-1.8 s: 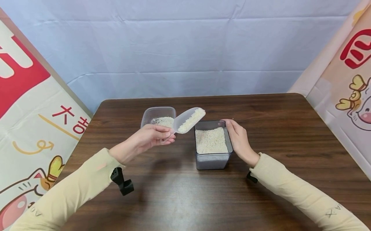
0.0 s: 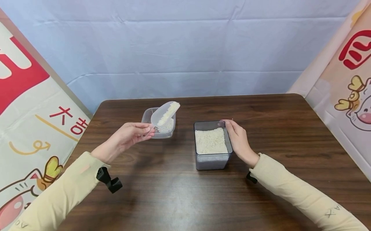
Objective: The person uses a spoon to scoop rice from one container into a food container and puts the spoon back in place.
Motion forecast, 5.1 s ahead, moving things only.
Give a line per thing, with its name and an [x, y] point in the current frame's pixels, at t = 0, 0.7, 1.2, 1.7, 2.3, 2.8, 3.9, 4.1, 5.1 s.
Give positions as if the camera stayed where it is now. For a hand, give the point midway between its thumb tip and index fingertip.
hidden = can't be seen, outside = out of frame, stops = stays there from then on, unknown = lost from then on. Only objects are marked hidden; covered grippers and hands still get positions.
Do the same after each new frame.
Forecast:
translucent plastic scoop: [163, 115] [158, 115] [155, 115] [152, 116] [151, 118] [151, 119] [151, 121] stops
left hand: [156, 128] [152, 127] [148, 127] [146, 128] stops

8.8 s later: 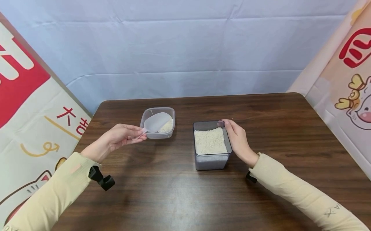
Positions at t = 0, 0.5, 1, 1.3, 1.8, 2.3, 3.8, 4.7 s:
translucent plastic scoop: [156, 123] [159, 122] [162, 122] [164, 122] [167, 125] [170, 126] [177, 130] [182, 131]
left hand: [149, 133] [150, 133] [153, 133] [154, 134] [156, 135] [159, 136] [164, 138] [169, 137]

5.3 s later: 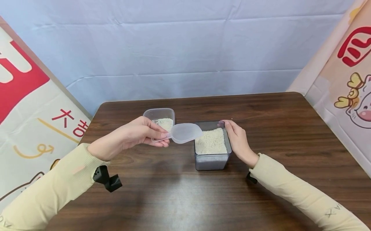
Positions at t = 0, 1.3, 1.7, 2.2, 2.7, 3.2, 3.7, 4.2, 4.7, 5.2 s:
translucent plastic scoop: [184, 133] [189, 137] [190, 138] [192, 139] [194, 140] [198, 141] [201, 143] [202, 144] [204, 145] [204, 146]
left hand: [172, 137] [179, 139] [183, 138] [186, 138] [189, 139] [195, 140] [198, 141] [200, 142] [200, 144] [200, 149]

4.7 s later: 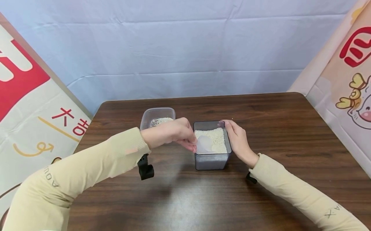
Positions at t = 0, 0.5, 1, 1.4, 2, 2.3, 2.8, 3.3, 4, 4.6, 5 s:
translucent plastic scoop: [204, 145] [205, 146] [206, 147] [206, 147] [207, 146] [208, 145] [210, 143] [211, 142] stops
left hand: [200, 144] [200, 149] [202, 151] [202, 151] [204, 149] [205, 148] [208, 147] [210, 147] [207, 144] stops

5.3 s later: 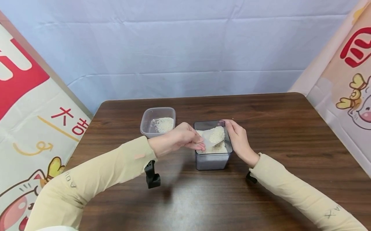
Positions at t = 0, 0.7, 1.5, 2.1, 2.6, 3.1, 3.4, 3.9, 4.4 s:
left hand: [208, 142] [205, 141] [204, 141] [202, 141] [201, 141] [200, 143] [199, 145] [198, 148] [194, 147]

